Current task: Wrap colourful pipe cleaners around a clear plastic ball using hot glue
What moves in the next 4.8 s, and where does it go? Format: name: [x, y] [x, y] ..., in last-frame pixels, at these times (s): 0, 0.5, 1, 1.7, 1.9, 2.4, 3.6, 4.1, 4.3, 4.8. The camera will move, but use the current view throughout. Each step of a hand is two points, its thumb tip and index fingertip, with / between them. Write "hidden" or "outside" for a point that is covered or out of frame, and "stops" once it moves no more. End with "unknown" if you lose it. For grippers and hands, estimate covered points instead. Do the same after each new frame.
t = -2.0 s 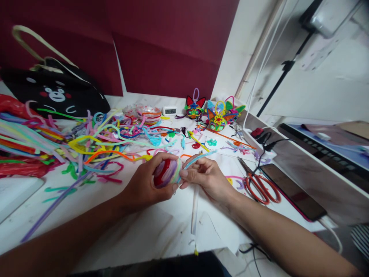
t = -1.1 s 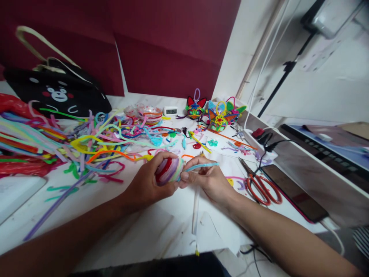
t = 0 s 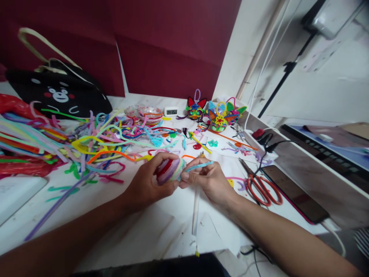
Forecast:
light blue pipe cleaner: [193, 168] [191, 167] [193, 169] [191, 168] [191, 169] [191, 170] [188, 173] [185, 172] [184, 174] [181, 177]
left hand: [177, 181]/[176, 160] [174, 184]/[178, 162] [178, 186]/[179, 161] [175, 183]/[177, 161] [175, 185]/[178, 163] [175, 187]/[180, 164] [179, 183]/[178, 164] [175, 184]/[177, 163] [174, 185]/[179, 164] [173, 188]/[180, 165]

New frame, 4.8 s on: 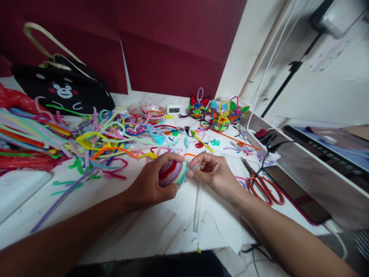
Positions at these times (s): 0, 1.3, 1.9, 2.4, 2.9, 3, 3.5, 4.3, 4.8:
clear plastic ball wrapped in pipe cleaners: [172, 172] [171, 174] [173, 175] [175, 173] [176, 170] [176, 170] [174, 169] [174, 171] [167, 160]
light blue pipe cleaner: [184, 174] [183, 177] [182, 183] [184, 179] [185, 171] [185, 171] [182, 173] [182, 172] [175, 161]
left hand: [175, 185]/[183, 162] [175, 185]/[184, 166] [172, 190]/[186, 154] [178, 193]/[180, 145] [182, 184]/[183, 158] [183, 183]/[183, 159] [181, 181]/[181, 161] [180, 181]/[179, 162] [174, 168]/[172, 151]
right hand: [184, 179]/[192, 169] [182, 179]/[189, 172] [184, 184]/[184, 163] [186, 184]/[186, 160] [183, 183]/[186, 160] [183, 184]/[186, 160] [184, 179]/[186, 162] [182, 182]/[184, 163] [212, 167]/[201, 166]

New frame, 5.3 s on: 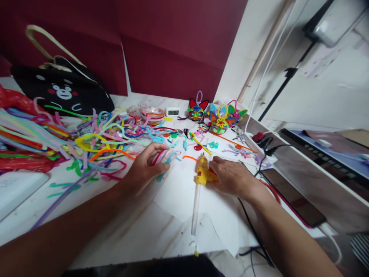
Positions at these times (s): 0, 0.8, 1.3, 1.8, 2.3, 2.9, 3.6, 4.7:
yellow hot glue gun: [204, 172] [210, 153] [217, 159] [216, 163] stops
right hand: [210, 180]/[211, 172] [213, 166]/[212, 152] [213, 175]/[204, 168] [214, 178]/[205, 176] [216, 180]/[208, 179] [216, 181]/[210, 183] [215, 180]/[213, 184] [214, 180]/[207, 180]

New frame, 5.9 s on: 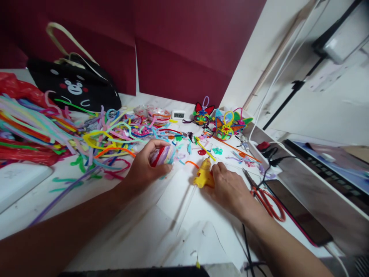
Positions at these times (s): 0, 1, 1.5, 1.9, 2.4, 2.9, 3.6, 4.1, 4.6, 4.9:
clear plastic ball wrapped in pipe cleaners: [162, 156] [173, 170] [173, 171] [174, 173] [175, 173] [178, 168] [178, 165] [166, 156] [149, 142] [146, 138]
light blue pipe cleaner: [171, 156] [183, 173] [184, 173] [184, 174] [184, 175] [187, 170] [184, 166] hidden hidden hidden
yellow hot glue gun: [205, 175] [204, 185] stops
left hand: [171, 164]/[168, 147] [177, 183]/[180, 160] [176, 183]/[180, 160] [177, 184]/[182, 162] [177, 184]/[183, 162] [184, 183]/[182, 158] [181, 177]/[182, 157] [168, 153]/[167, 143] [148, 138]/[145, 132] [142, 135]/[141, 129]
right hand: [208, 184]/[211, 175] [182, 183]/[192, 177] [181, 186]/[195, 176] [186, 185]/[202, 175] [185, 185]/[200, 173] [187, 182]/[203, 171] [206, 161]/[209, 159] [214, 152]/[218, 151] [199, 160]/[194, 160] [187, 153]/[180, 155]

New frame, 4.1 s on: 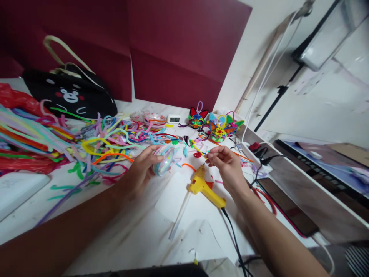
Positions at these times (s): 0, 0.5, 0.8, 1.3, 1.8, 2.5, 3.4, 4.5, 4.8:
clear plastic ball wrapped in pipe cleaners: [163, 160] [147, 147] [144, 144] [132, 138] [138, 141] [145, 145] [153, 151] [166, 166] [166, 167]
left hand: [165, 157]/[164, 148] [146, 143]/[143, 138] [141, 141]/[139, 135] [128, 134]/[125, 131] [134, 138]/[132, 133] [142, 142]/[141, 135] [151, 148]/[152, 139] [167, 172]/[177, 156] [166, 169]/[176, 156]
right hand: [208, 154]/[212, 153] [194, 162]/[190, 163] [183, 157]/[176, 159] [168, 155]/[169, 155] [185, 144]/[181, 144] [182, 137]/[185, 138] [190, 141]/[186, 143] [180, 143]/[181, 145] [194, 140]/[196, 145]

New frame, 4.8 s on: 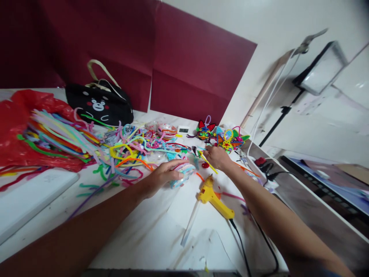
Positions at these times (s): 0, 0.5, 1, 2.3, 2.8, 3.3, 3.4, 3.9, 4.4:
clear plastic ball wrapped in pipe cleaners: [182, 173] [187, 180] [185, 176] [184, 172] [181, 166] [181, 165] [181, 164] [182, 167] [180, 169]
yellow hot glue gun: [210, 195] [210, 195] [210, 195] [210, 195] [210, 195] [209, 193] [209, 193] [221, 179] [228, 167]
white paper sheet: [205, 218] [205, 218] [205, 218] [205, 218] [205, 218] [205, 218] [205, 218] [204, 215] [210, 241]
left hand: [183, 175]/[190, 164] [184, 184]/[198, 167] [181, 176]/[194, 159] [182, 173]/[190, 157] [184, 172]/[186, 155] [183, 172]/[186, 154] [183, 171]/[185, 155] [183, 166]/[184, 157] [183, 165]/[184, 159]
right hand: [205, 151]/[205, 155] [203, 164]/[203, 168] [200, 166]/[202, 172] [208, 160]/[210, 166] [213, 181]/[211, 179] [216, 204]/[209, 187] [217, 204]/[209, 186] [220, 191]/[222, 176] [220, 174]/[226, 161]

